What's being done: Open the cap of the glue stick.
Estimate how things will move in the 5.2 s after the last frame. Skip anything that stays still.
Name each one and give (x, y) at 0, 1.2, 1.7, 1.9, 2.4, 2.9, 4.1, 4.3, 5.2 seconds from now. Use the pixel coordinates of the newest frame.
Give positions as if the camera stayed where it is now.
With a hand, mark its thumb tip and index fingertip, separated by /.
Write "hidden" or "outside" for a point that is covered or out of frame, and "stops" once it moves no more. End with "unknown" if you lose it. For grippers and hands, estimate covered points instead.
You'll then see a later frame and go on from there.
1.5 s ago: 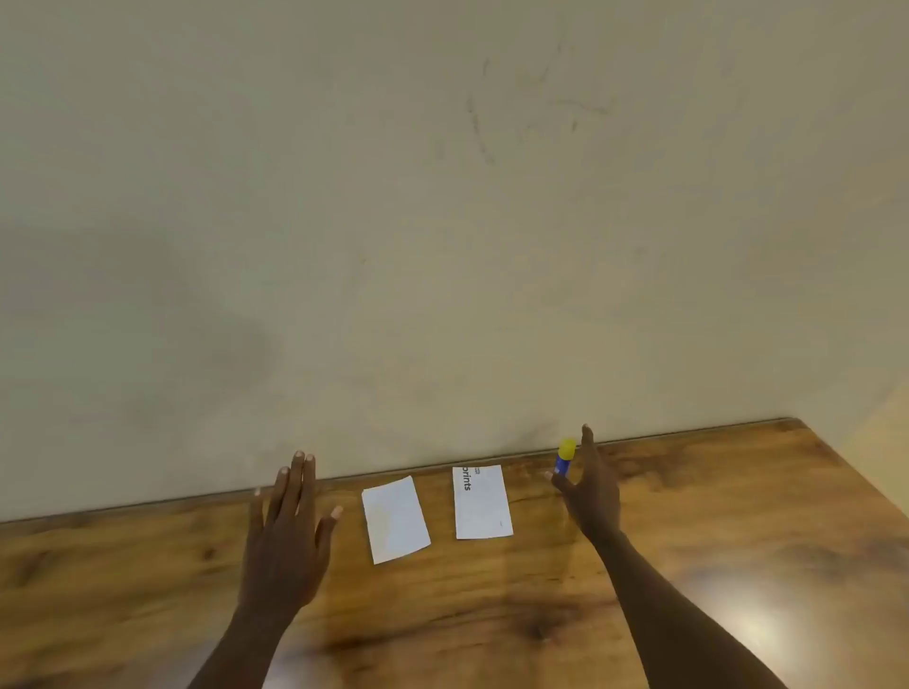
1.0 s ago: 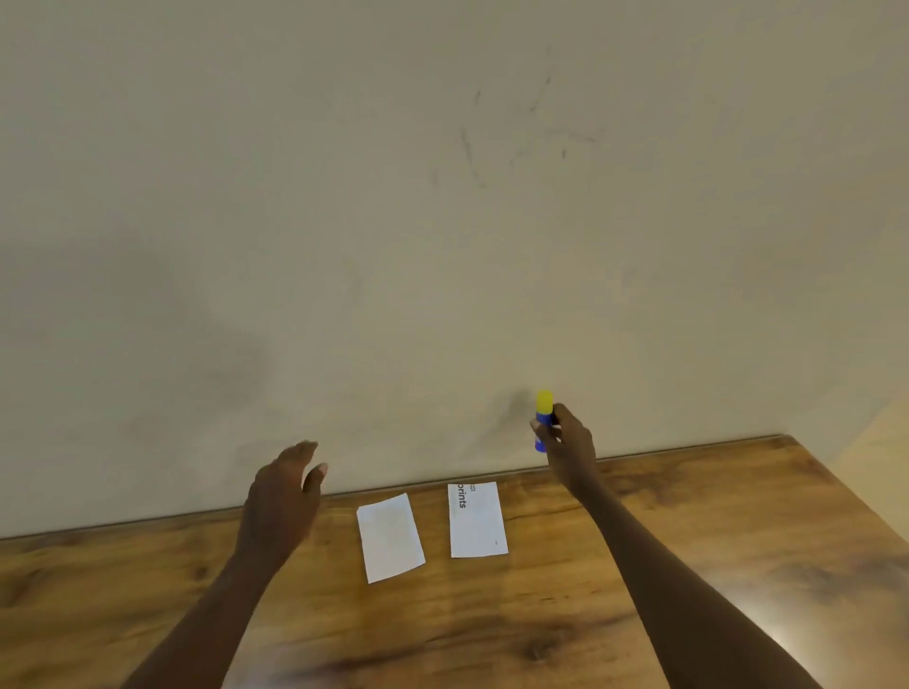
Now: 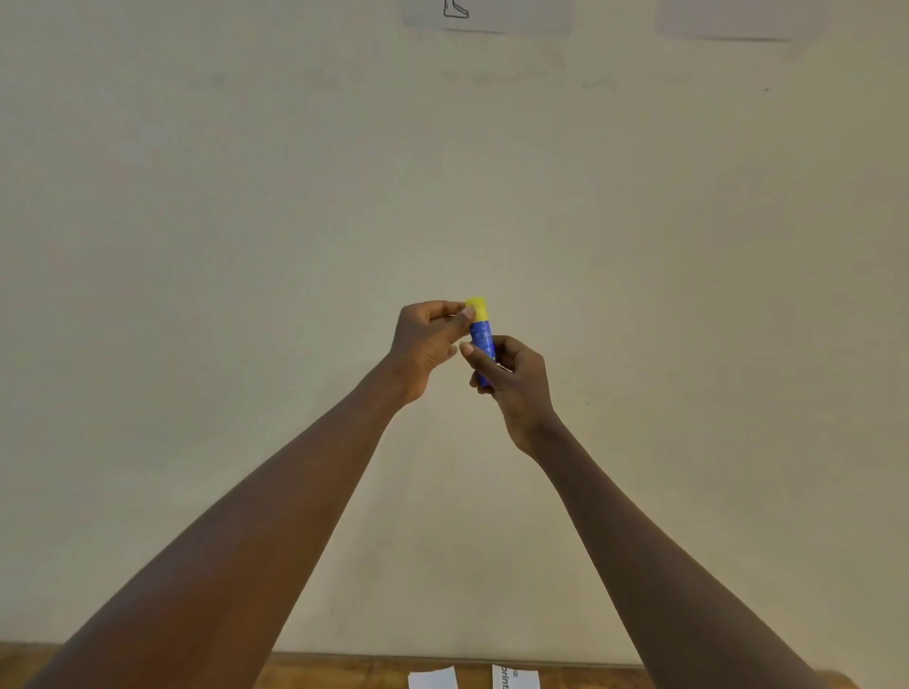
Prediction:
blue glue stick: (483, 347) (477, 338) (484, 312) (477, 311) (484, 309) (482, 319) stops
yellow glue stick cap: (477, 308) (443, 307) (430, 287) (429, 287) (437, 284) (433, 289) (437, 295) stops
left hand: (479, 309)/(482, 316) (491, 312)/(466, 317) (485, 288)/(451, 301) (475, 288)/(455, 298) (481, 282)/(462, 293) (476, 289)/(453, 301) (476, 294)/(461, 311) (473, 292)/(464, 307) (477, 294)/(472, 304)
right hand: (464, 345)/(465, 349) (482, 324)/(460, 326) (481, 332)/(503, 322) (488, 333)/(487, 331) (499, 318)/(477, 324) (505, 332)/(503, 326) (506, 329)/(513, 324) (496, 342)/(508, 323) (498, 339)/(499, 332)

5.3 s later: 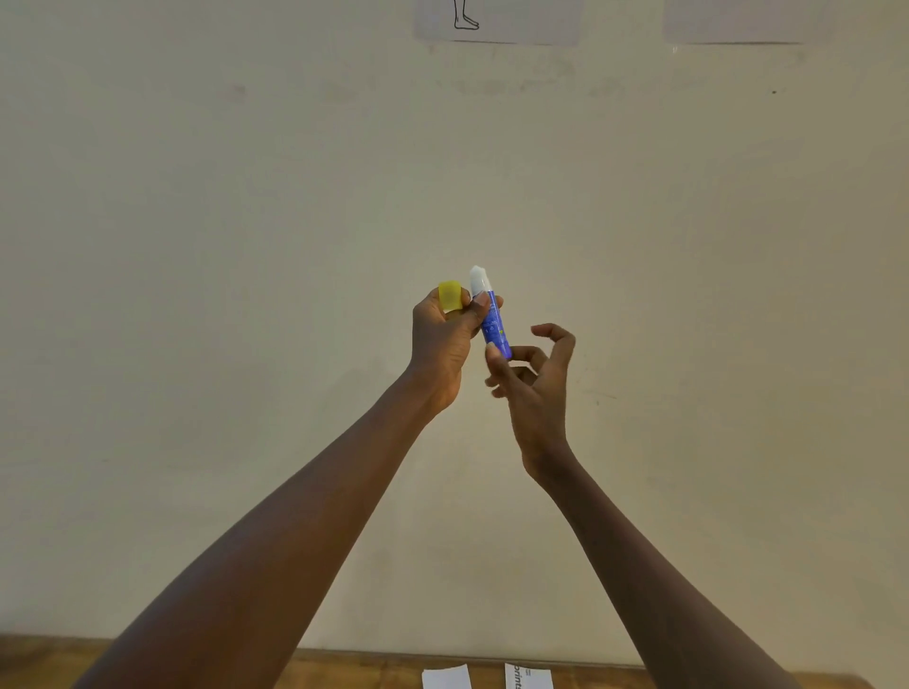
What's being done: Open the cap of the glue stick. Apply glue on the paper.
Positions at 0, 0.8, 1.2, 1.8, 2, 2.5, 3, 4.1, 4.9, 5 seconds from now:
blue glue stick: (491, 317) (492, 320) (490, 337) (476, 392) (477, 396) (473, 436) (465, 567) outside outside outside
yellow glue stick cap: (450, 296) (451, 299) (448, 317) (435, 374) (438, 378) (437, 416) (426, 560) outside outside outside
blank white paper: (446, 679) (446, 679) (446, 679) (446, 679) (446, 679) (446, 679) (446, 679) outside outside outside
left hand: (484, 295)/(479, 304) (487, 295)/(479, 302) (487, 314)/(475, 322) (471, 372)/(454, 378) (475, 380)/(458, 384) (475, 423)/(452, 426) (458, 563)/(440, 569) outside outside outside
right hand: (495, 343)/(523, 329) (488, 341)/(531, 321) (481, 355)/(519, 331) (484, 406)/(520, 380) (480, 418)/(506, 394) (474, 443)/(476, 433) (464, 576)/(457, 568) outside outside outside

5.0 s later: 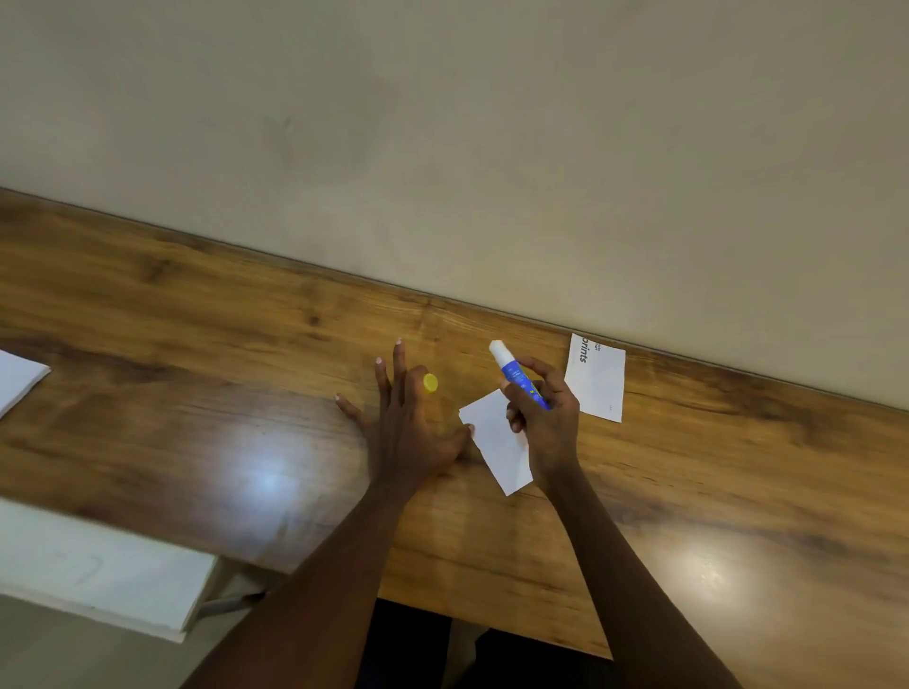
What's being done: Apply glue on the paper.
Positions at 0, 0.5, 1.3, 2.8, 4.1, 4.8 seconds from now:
blue glue stick: (520, 376) (507, 383) (509, 397) (535, 381) (523, 414) (509, 410)
blank white paper: (503, 440) (503, 440) (505, 445) (506, 433) (505, 439) (495, 422)
right hand: (505, 382)/(517, 358) (495, 383)/(497, 375) (486, 400)/(489, 397) (510, 380)/(519, 382) (488, 424)/(504, 391) (490, 431)/(491, 388)

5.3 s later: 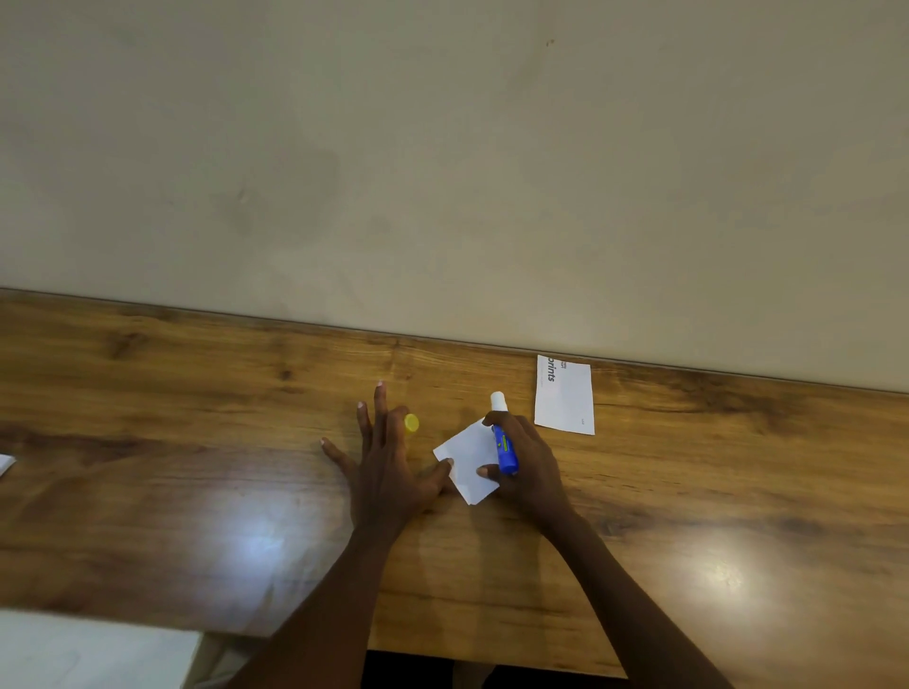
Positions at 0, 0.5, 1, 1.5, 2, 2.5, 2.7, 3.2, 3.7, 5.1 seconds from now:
blue glue stick: (504, 438) (484, 435) (480, 440) (486, 430) (515, 414) (526, 406) (526, 405) (519, 458) (526, 408) (482, 426)
blank white paper: (477, 456) (482, 456) (482, 451) (480, 453) (481, 451) (484, 450) (484, 451) (481, 450) (486, 430) (472, 463)
right hand: (474, 465)/(484, 420) (465, 427)/(463, 421) (459, 446)/(462, 442) (460, 437)/(474, 435) (488, 417)/(501, 412) (505, 406)/(513, 397) (507, 403)/(512, 394) (492, 448)/(529, 422) (488, 435)/(515, 387) (461, 426)/(465, 430)

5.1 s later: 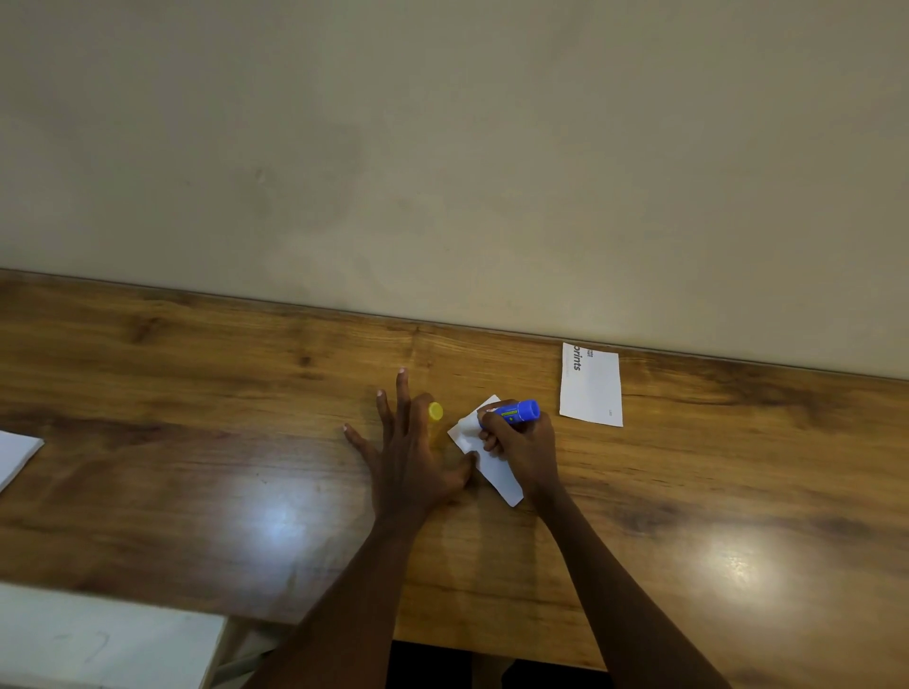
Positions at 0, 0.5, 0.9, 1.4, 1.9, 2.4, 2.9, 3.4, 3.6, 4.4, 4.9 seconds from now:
blue glue stick: (506, 416) (495, 417) (517, 408) (568, 420) (578, 455) (571, 414) (517, 409) (471, 424) (476, 420) (522, 381) (539, 420)
blank white paper: (496, 453) (498, 454) (496, 455) (501, 450) (502, 449) (509, 425) (482, 439) stops
left hand: (480, 452)/(432, 396) (481, 450)/(431, 396) (477, 450)/(432, 392) (476, 450)/(431, 395) (476, 452)/(432, 394) (473, 434)/(430, 392) (473, 449)/(430, 394) (480, 451)/(431, 391) (478, 448)/(431, 393) stops
right hand: (484, 416)/(488, 419) (477, 419)/(481, 421) (497, 406)/(506, 408) (545, 404)/(561, 386) (514, 455)/(573, 431) (546, 430)/(568, 390) (485, 399)/(489, 386) (455, 429)/(456, 432) (454, 428)/(456, 431) (501, 381)/(506, 378) (511, 416)/(530, 401)

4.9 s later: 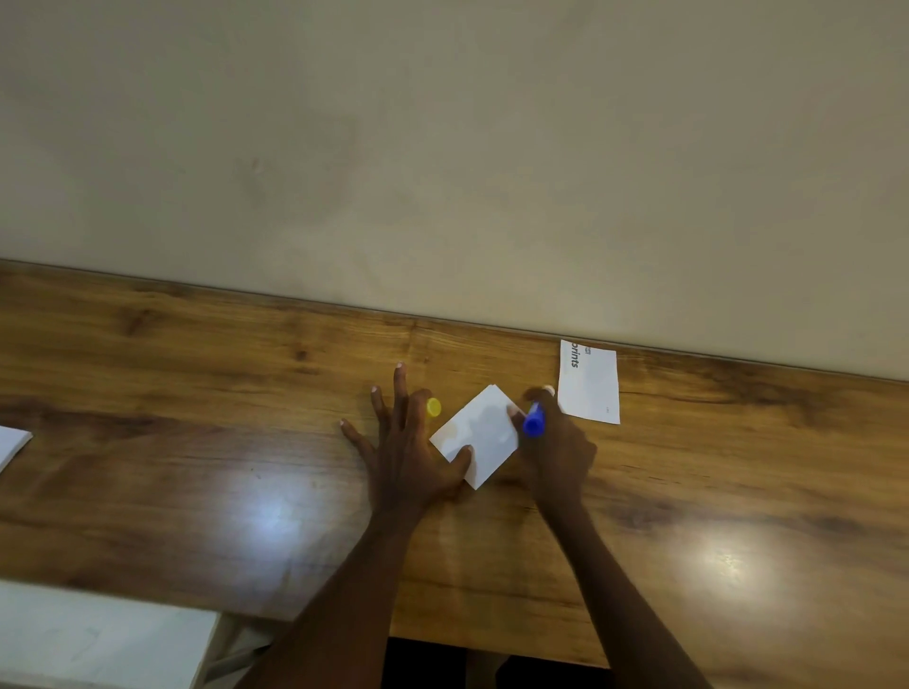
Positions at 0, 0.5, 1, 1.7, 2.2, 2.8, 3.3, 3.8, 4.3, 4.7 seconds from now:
blue glue stick: (537, 416) (548, 414) (554, 411) (530, 381) (493, 387) (495, 412) (506, 409) (544, 396) (520, 426) (518, 430)
blank white paper: (481, 435) (482, 434) (478, 434) (504, 435) (503, 453) (498, 455) (502, 455) (504, 451) (498, 451) (496, 453)
left hand: (470, 446)/(430, 391) (468, 446)/(430, 391) (470, 446)/(431, 393) (486, 434)/(431, 389) (476, 445)/(430, 390) stops
right hand: (508, 413)/(528, 397) (504, 419)/(545, 391) (497, 415)/(546, 390) (529, 401)/(523, 367) (500, 402)/(489, 368) (479, 405)/(479, 406) (490, 404)/(492, 408) (523, 389)/(531, 395) (491, 430)/(513, 394) (500, 460)/(502, 411)

